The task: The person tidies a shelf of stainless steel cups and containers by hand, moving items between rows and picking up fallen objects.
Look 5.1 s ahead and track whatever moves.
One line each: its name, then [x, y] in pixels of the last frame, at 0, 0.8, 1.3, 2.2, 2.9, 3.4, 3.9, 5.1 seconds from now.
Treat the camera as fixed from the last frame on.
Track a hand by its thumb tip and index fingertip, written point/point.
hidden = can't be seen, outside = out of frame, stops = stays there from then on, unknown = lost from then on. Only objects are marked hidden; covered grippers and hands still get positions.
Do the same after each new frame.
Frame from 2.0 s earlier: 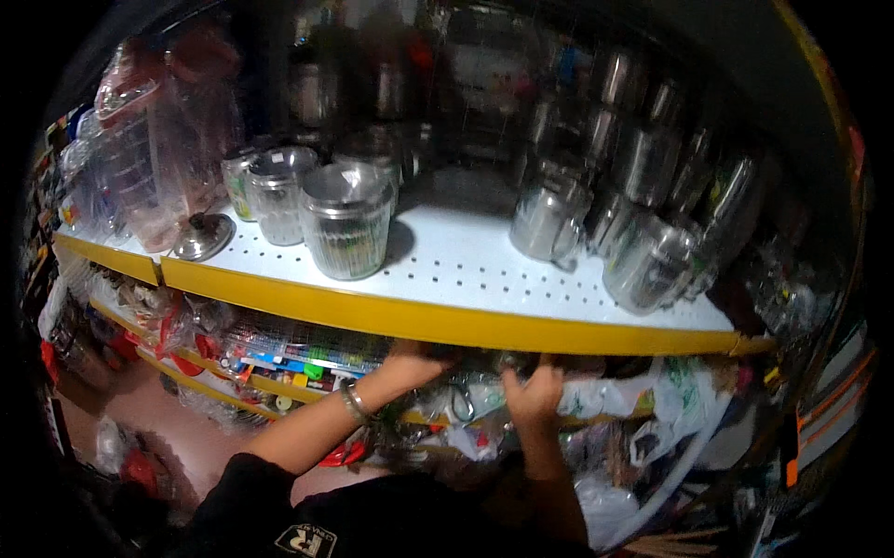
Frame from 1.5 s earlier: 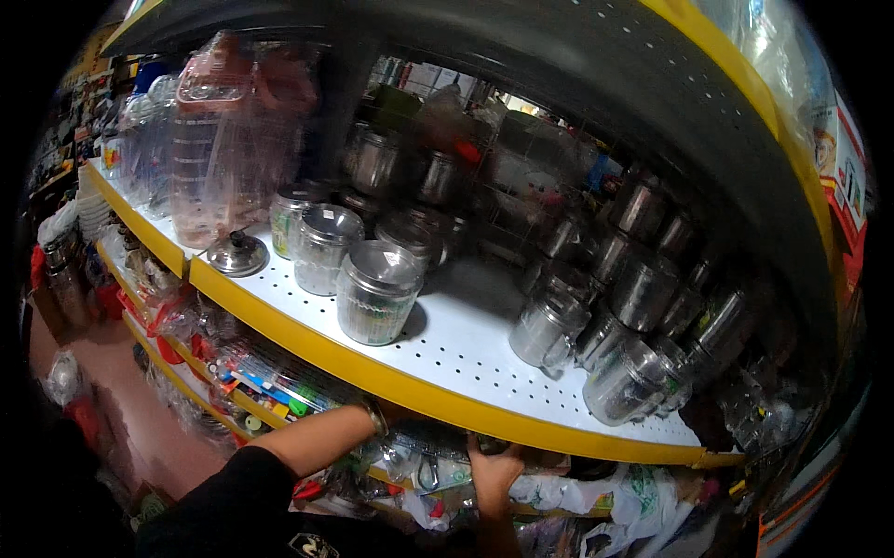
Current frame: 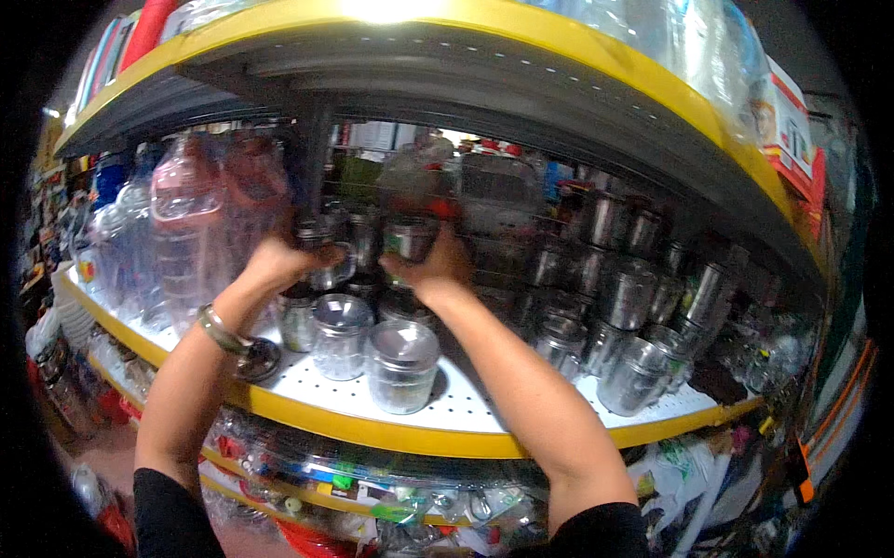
lidded steel mug with green label: [408, 248] [421, 264] stops
lidded steel mug in clear plastic: hidden hidden hidden hidden hidden [437, 505] [526, 514] [613, 529]
large lidded steel mug: hidden hidden hidden hidden hidden [231, 418] [262, 487] [674, 316]
left hand: [332, 258]/[312, 211] [334, 254]/[314, 209] [319, 269]/[288, 216] [315, 491]/[300, 478] [253, 406]/[230, 380] [238, 432]/[220, 390] [312, 527]/[301, 409] [694, 318]/[670, 260]
right hand: [380, 263]/[440, 217] [451, 272]/[483, 237] [455, 533]/[445, 500] [345, 428]/[355, 401] [311, 434]/[319, 404] [427, 525]/[446, 469] [526, 534]/[542, 477] [618, 548]/[637, 499]

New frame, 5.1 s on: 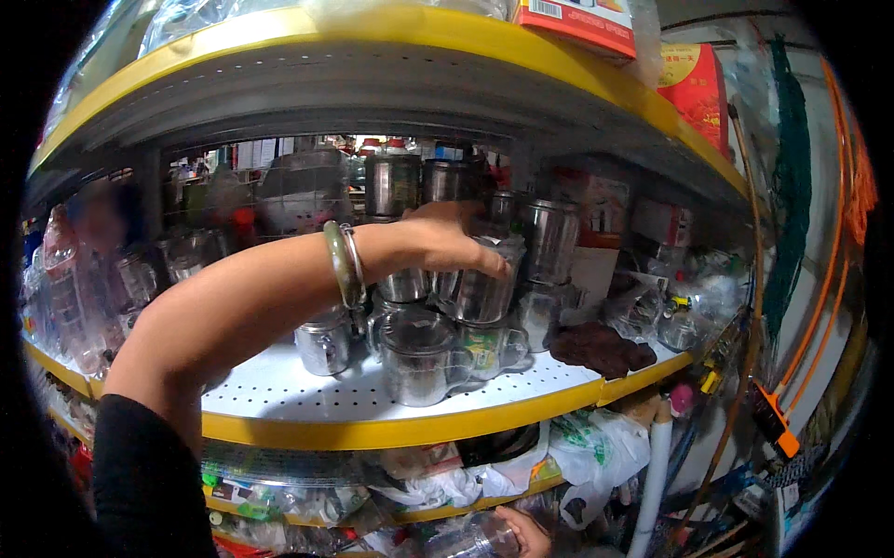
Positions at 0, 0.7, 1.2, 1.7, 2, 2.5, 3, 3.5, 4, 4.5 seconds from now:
lidded steel mug in clear plastic: [472, 538] [487, 522] [274, 284] [298, 284] hidden hidden hidden [229, 292] [229, 292] hidden
large lidded steel mug: [482, 276] [452, 274] stops
small steel mug with green label: hidden hidden hidden hidden hidden [162, 409] [167, 430] [174, 453] [233, 320] [267, 316]
wide steel mug with green label and clear handle: hidden hidden hidden hidden hidden [135, 394] [126, 413] [115, 437] [105, 469] [139, 461]
left hand: [503, 273]/[476, 211] [411, 270]/[411, 192] [169, 494]/[165, 451] [144, 474]/[136, 448] [171, 488]/[163, 462] [144, 423]/[128, 403] [167, 397]/[155, 376] [151, 416]/[143, 402] [110, 502]/[105, 438] [152, 505]/[137, 405]
right hand: outside/[496, 504] [509, 521]/[509, 482] [254, 298]/[273, 231] [275, 298]/[288, 277] [289, 287]/[296, 266] [136, 464]/[120, 429] [175, 421]/[171, 386] [188, 472]/[158, 434] [225, 338]/[278, 272] [262, 331]/[281, 269]

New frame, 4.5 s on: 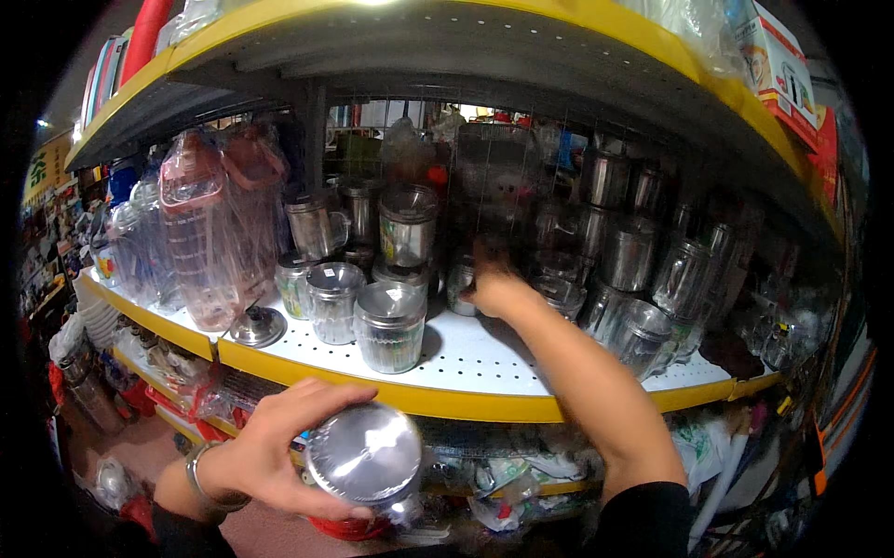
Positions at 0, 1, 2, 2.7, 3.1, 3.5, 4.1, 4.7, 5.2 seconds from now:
small steel mug with green label: [467, 283] hidden hidden hidden hidden hidden [484, 271] stops
wide steel mug with green label and clear handle: [365, 460] [477, 313] [465, 304] stops
left hand: [368, 511]/[369, 388] [494, 332]/[461, 283] [337, 274]/[301, 238] [238, 259]/[239, 240] [286, 441]/[239, 382] [378, 526]/[385, 477] [392, 542]/[397, 498] [441, 550]/[451, 506] outside
right hand: [454, 297]/[480, 238] [518, 361]/[527, 317] [435, 341]/[479, 262] [482, 369]/[505, 296] [488, 422]/[504, 371] [431, 532]/[423, 501] [459, 537]/[456, 507] [513, 548]/[512, 522] outside/[590, 528]

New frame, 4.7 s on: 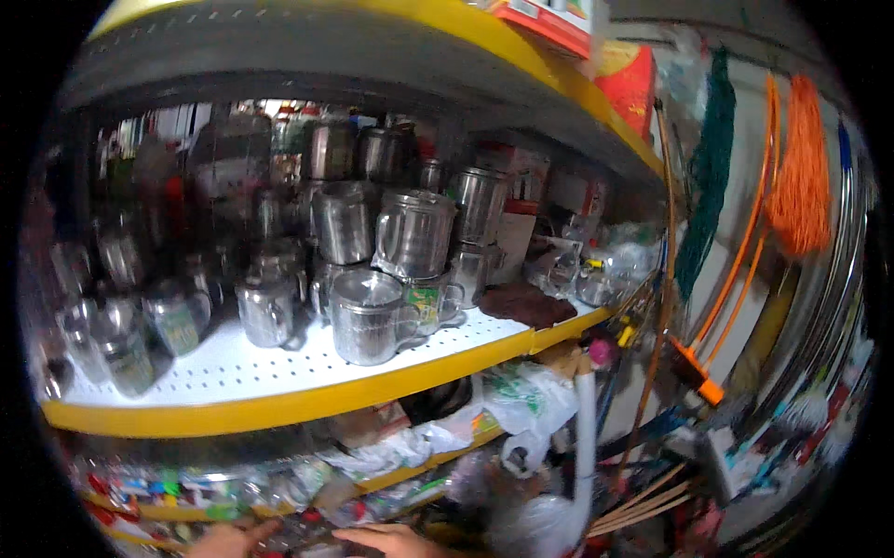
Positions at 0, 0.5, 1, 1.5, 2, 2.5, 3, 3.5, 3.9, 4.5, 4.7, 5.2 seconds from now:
steel bowl in plastic bag: hidden hidden hidden hidden hidden [506, 458] [580, 314] [604, 307] [449, 316] [222, 215] [223, 221] hidden
right hand: outside/[342, 531] outside/[410, 529] outside/[385, 519] [388, 396]/[395, 375] [424, 403]/[428, 386] [532, 501]/[529, 482] [611, 351]/[615, 343] [618, 306]/[621, 305] [500, 341]/[511, 325] [235, 222]/[250, 211] [228, 227]/[242, 213] [391, 526]/[351, 501]

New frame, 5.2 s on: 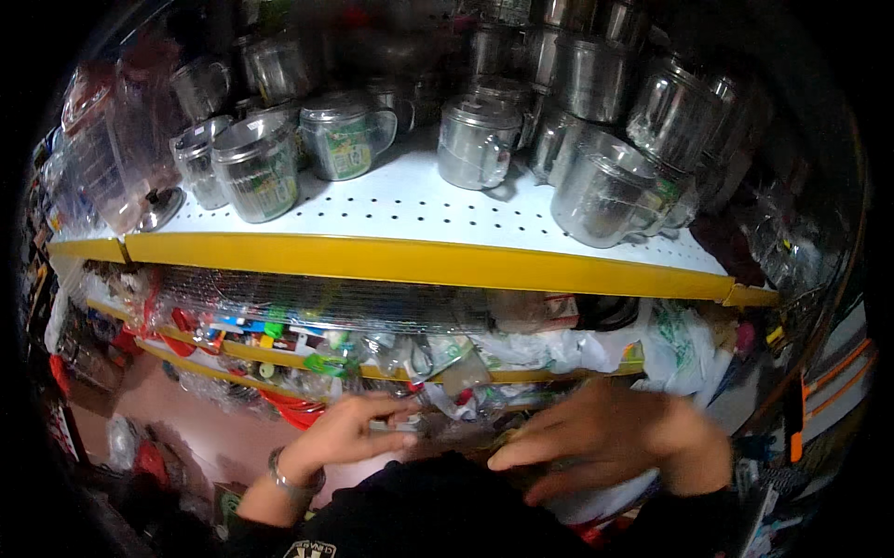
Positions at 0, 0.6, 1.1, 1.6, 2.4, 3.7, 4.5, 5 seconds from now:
plastic packet with red and white labels: [532, 310] [524, 309] [534, 332] [602, 433] [539, 442] outside outside outside
left hand: [412, 443]/[415, 403] [510, 278]/[500, 258] [502, 338]/[495, 319] [549, 453]/[621, 425] [443, 494]/[445, 384] [160, 263]/[140, 235] [163, 275]/[159, 249] [162, 272]/[155, 249]
right hand: [531, 450]/[498, 407] [539, 287]/[550, 267] [558, 347]/[559, 341] [588, 456]/[616, 385] [649, 430]/[650, 346] outside outside outside

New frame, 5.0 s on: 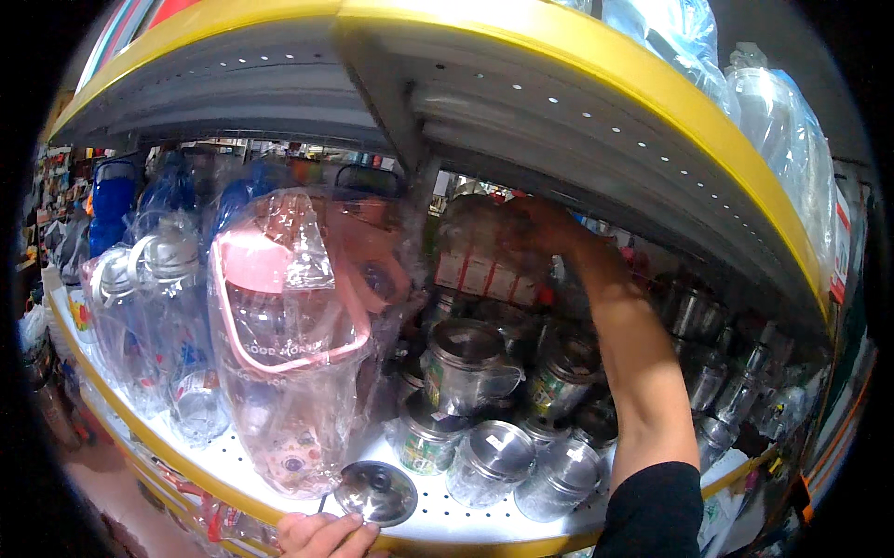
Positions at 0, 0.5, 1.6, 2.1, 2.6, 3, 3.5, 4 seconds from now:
dark brown cloth: [747, 437] [747, 437] [747, 437] [726, 436] [720, 442] [735, 443] [731, 444] [745, 433]
left hand: [381, 549]/[374, 529] [382, 548]/[372, 526] [287, 532]/[276, 483] unknown
right hand: [500, 248]/[497, 221] [499, 245]/[497, 202] outside/[661, 548] [727, 435]/[733, 421] [721, 440]/[721, 432] [735, 443]/[734, 436] [737, 448]/[734, 441] [749, 437]/[748, 430]

